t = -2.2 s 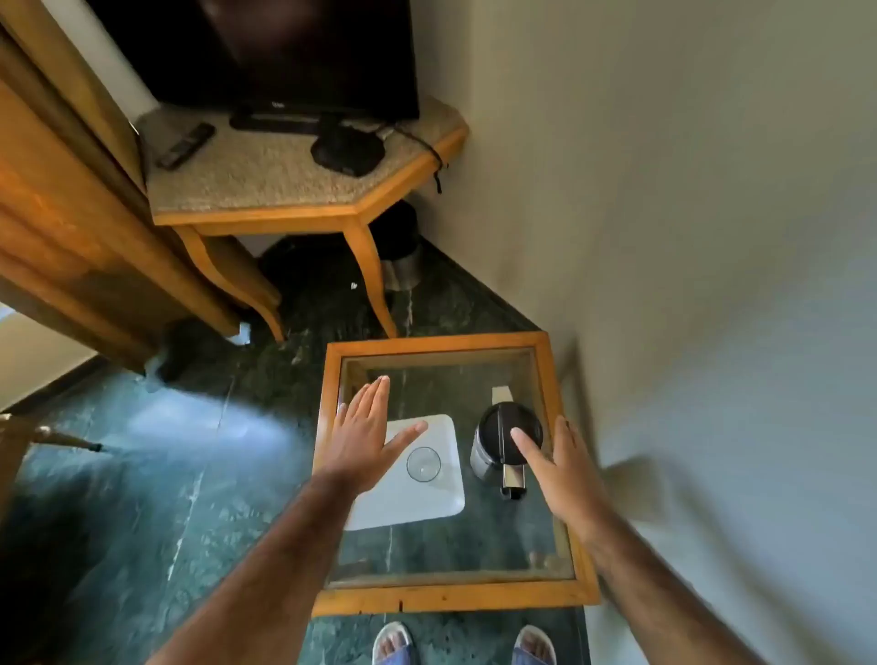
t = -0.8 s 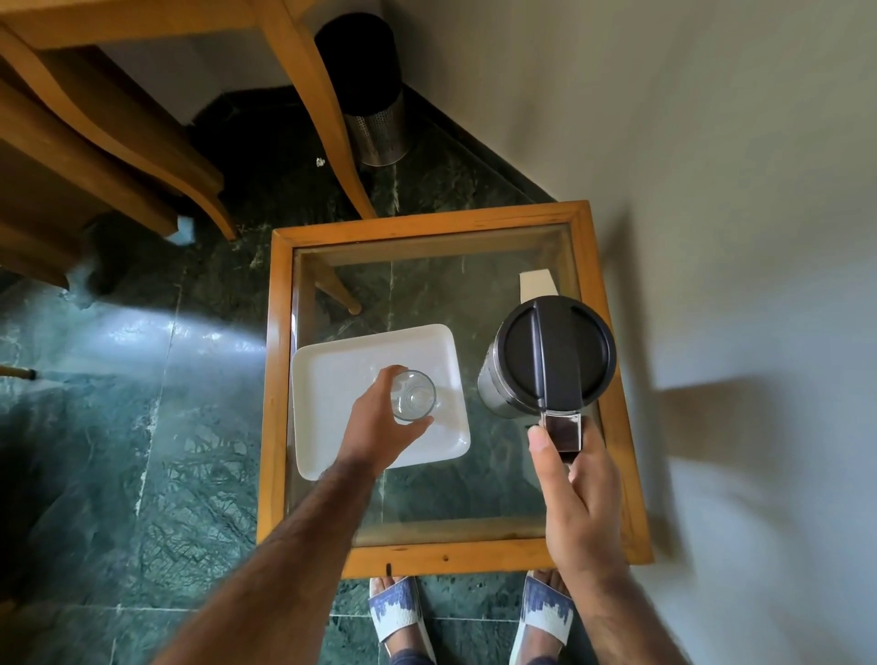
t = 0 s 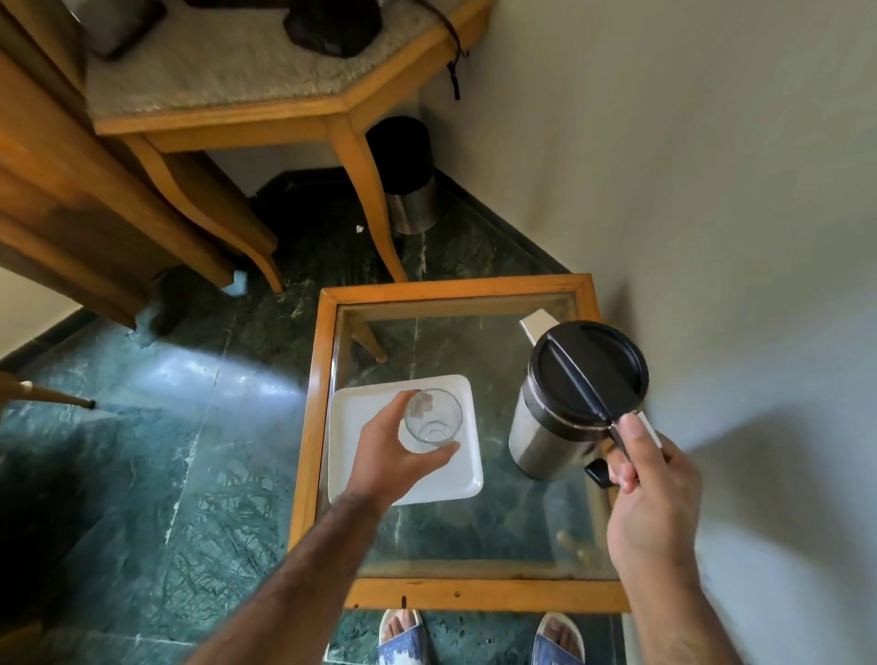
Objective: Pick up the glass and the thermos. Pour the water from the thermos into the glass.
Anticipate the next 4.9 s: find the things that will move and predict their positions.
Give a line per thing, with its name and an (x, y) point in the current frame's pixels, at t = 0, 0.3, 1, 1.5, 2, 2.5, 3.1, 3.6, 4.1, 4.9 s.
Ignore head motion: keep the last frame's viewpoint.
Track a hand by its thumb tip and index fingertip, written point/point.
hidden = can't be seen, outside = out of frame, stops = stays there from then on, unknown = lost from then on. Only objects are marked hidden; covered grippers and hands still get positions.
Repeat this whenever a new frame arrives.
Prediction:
clear drinking glass: (433, 417) (430, 375) hidden hidden hidden hidden hidden hidden hidden hidden
steel thermos with black lid: (573, 400) (654, 377) hidden hidden hidden hidden hidden hidden hidden hidden
left hand: (457, 447)/(430, 399) (473, 412)/(434, 350) unknown
right hand: (633, 421)/(646, 482) (845, 346)/(831, 463) unknown

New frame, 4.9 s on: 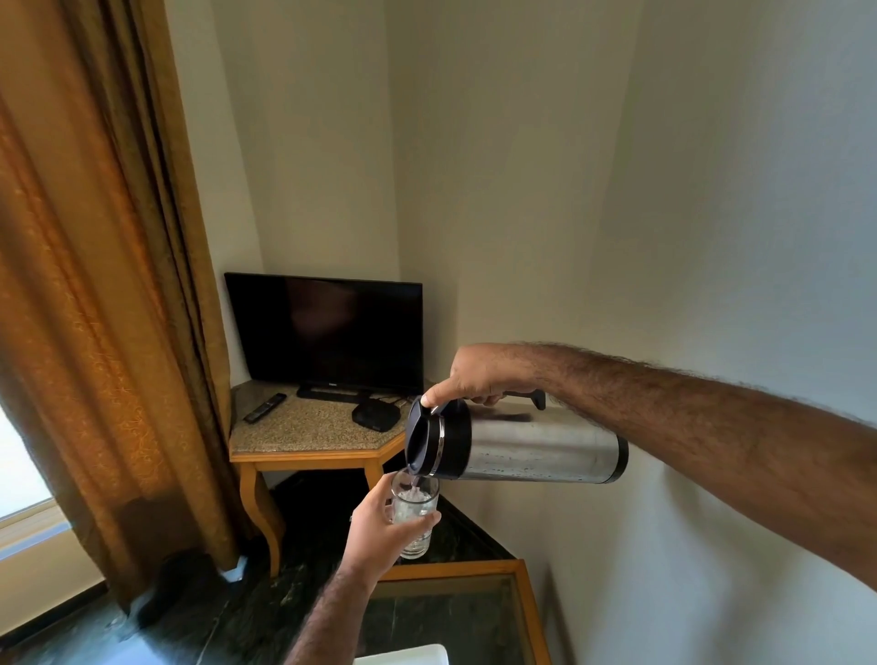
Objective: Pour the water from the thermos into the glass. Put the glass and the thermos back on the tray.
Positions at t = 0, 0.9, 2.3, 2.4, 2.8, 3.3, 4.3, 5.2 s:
clear drinking glass: (414, 513) (414, 516) (412, 517) (412, 517) (410, 517) (405, 515) (407, 556) outside
steel thermos with black lid: (517, 444) (520, 443) (512, 444) (513, 445) (513, 442) (505, 457) (486, 547) (489, 614)
left hand: (440, 522)/(421, 479) (440, 525)/(421, 488) (436, 527)/(417, 484) (438, 528)/(417, 483) (438, 528)/(416, 484) (430, 526)/(409, 489) (433, 573)/(409, 543) outside/(414, 661)
right hand: (424, 403)/(461, 404) (429, 397)/(466, 403) (422, 400)/(451, 415) (423, 403)/(457, 413) (422, 400)/(449, 416) (429, 399)/(458, 419) (507, 517)/(512, 547) (513, 619)/(514, 638)

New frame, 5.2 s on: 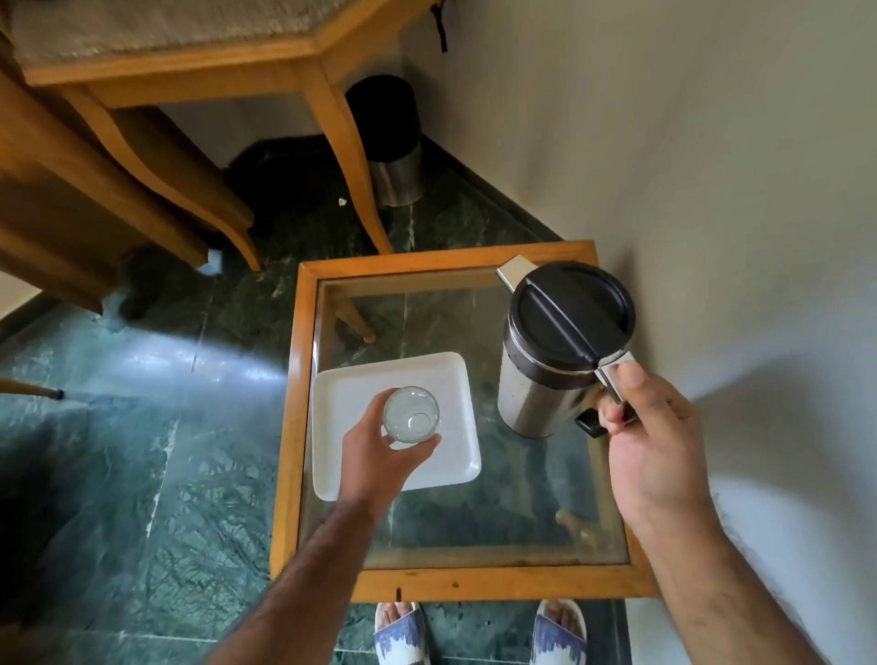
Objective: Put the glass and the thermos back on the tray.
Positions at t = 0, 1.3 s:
steel thermos with black lid: (558, 350) (547, 365)
right hand: (629, 369)/(613, 394) (608, 398)/(609, 433)

